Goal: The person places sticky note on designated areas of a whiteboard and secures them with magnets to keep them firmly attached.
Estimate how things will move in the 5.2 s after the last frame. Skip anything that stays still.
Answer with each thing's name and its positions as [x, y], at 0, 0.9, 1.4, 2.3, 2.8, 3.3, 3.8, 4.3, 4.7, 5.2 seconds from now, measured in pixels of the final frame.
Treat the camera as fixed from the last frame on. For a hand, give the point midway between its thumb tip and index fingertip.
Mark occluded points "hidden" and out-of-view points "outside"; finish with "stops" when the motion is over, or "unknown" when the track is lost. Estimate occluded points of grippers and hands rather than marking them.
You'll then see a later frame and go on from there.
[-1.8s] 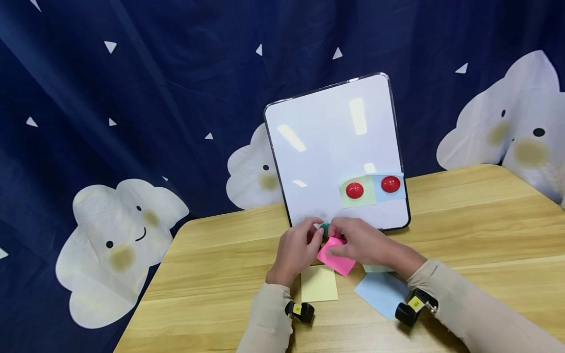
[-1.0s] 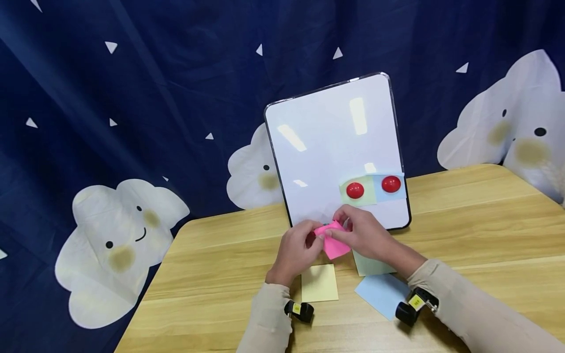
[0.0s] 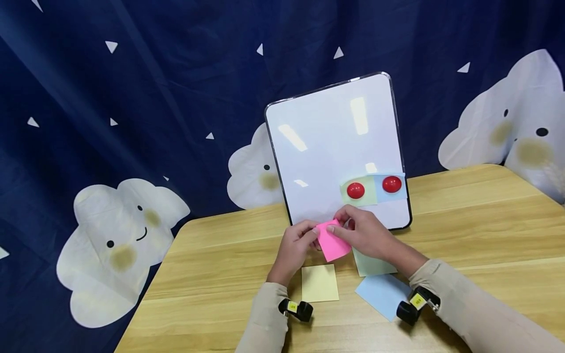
pink sticky note pad: [334, 242] [331, 244] [331, 241] [326, 240] [326, 242] [324, 241] [324, 232] [340, 222] [330, 232] [333, 238]
single pink sticky note: hidden hidden hidden hidden [332, 241] [343, 235] [345, 226] [344, 220] [333, 231] [335, 225]
left hand: [321, 229] [319, 229] [318, 227] [316, 227] [321, 229] [314, 229] [309, 227] [326, 237] [322, 231] [319, 236]
right hand: [331, 228] [330, 228] [331, 226] [331, 221] [329, 227] [340, 225] [347, 216] [345, 213] [330, 227] [338, 219]

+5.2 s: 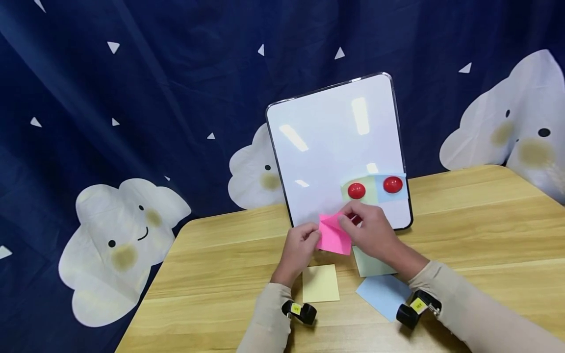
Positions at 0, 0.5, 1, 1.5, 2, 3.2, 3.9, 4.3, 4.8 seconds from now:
single pink sticky note: [335, 226] [347, 221] [349, 219] [351, 217] [354, 214] [359, 207] stops
left hand: [319, 236] [326, 236] [329, 237] [328, 240] [325, 245] [313, 246] stops
right hand: [339, 219] [350, 211] [356, 206] [360, 203] [363, 200] [373, 193] [376, 191] stops

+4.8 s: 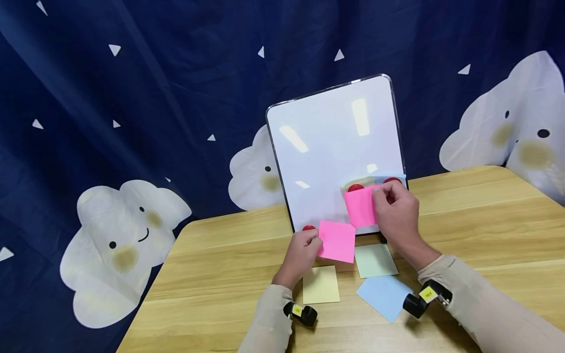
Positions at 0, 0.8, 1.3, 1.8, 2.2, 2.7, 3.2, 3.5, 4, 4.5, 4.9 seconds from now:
pink sticky note pad: [336, 241] [343, 251] [349, 261] [356, 260] [355, 260] [349, 268] stops
single pink sticky note: [362, 207] [364, 205] [362, 207] [355, 213] [352, 216] [343, 221] [326, 229] [321, 225] [311, 224] [308, 221] [301, 211]
left hand: [312, 246] [320, 251] [330, 258] [338, 258] [335, 250] [332, 241] [318, 231] [315, 231] [303, 224] [298, 220] [294, 214]
right hand: [378, 192] [378, 193] [375, 193] [364, 199] [359, 203] [347, 212] [328, 234] [328, 239] [329, 236] stops

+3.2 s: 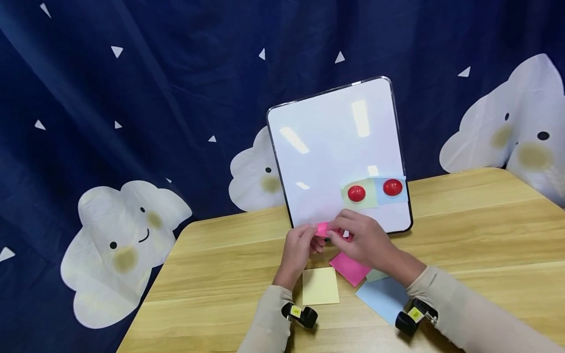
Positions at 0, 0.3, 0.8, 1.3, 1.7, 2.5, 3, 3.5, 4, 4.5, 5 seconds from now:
single pink sticky note: [327, 230] [321, 226] [312, 225] [308, 222] [301, 212] [309, 218] [311, 219] [309, 218] [308, 221] stops
green round magnet: [329, 233] [329, 233] [329, 233] [329, 233] [327, 233] [329, 234] [331, 235] [331, 232] [333, 223] [331, 212] [329, 212]
left hand: [319, 232] [315, 232] [303, 225] [298, 221] [295, 215] stops
right hand: [328, 235] [328, 240] [329, 237] [329, 235] [325, 236] [330, 239] [332, 241] [331, 238] [330, 228] [330, 217] [328, 215]

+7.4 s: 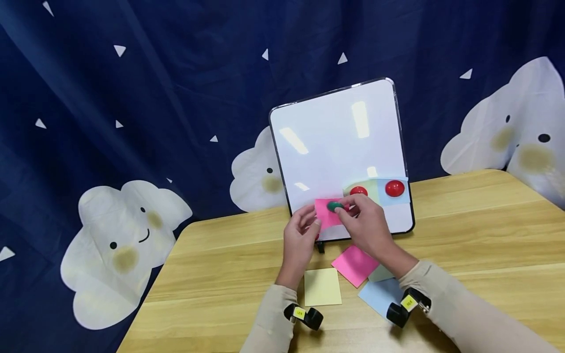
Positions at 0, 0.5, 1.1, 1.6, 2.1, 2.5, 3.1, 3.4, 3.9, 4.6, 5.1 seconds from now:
single pink sticky note: [330, 213] [335, 206] [335, 200] [329, 197] [324, 186] [333, 170] [347, 163] [351, 160] [355, 157] stops
green round magnet: [335, 206] [341, 201] [339, 196] [333, 190] [327, 180] [338, 163] [350, 155] [352, 153] stops
left hand: [316, 213] [324, 216] [327, 219] [323, 219] [323, 217] [332, 226] [337, 231] [338, 231] [339, 231] [324, 224] [314, 222]
right hand: [337, 209] [344, 203] [342, 199] [337, 193] [333, 180] [342, 163] [356, 153] [359, 150] [361, 149] [365, 152] [362, 172]

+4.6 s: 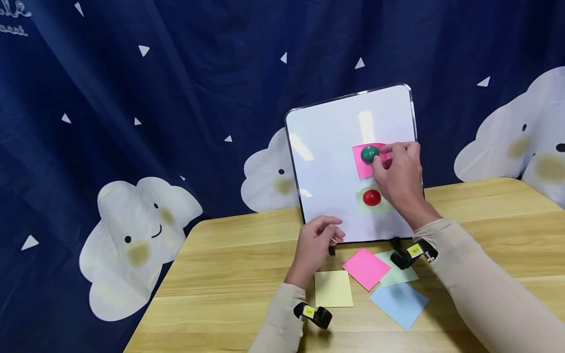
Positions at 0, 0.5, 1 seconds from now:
left hand: [338, 225] [327, 224] [323, 224]
right hand: [380, 155] [377, 174] [363, 203]

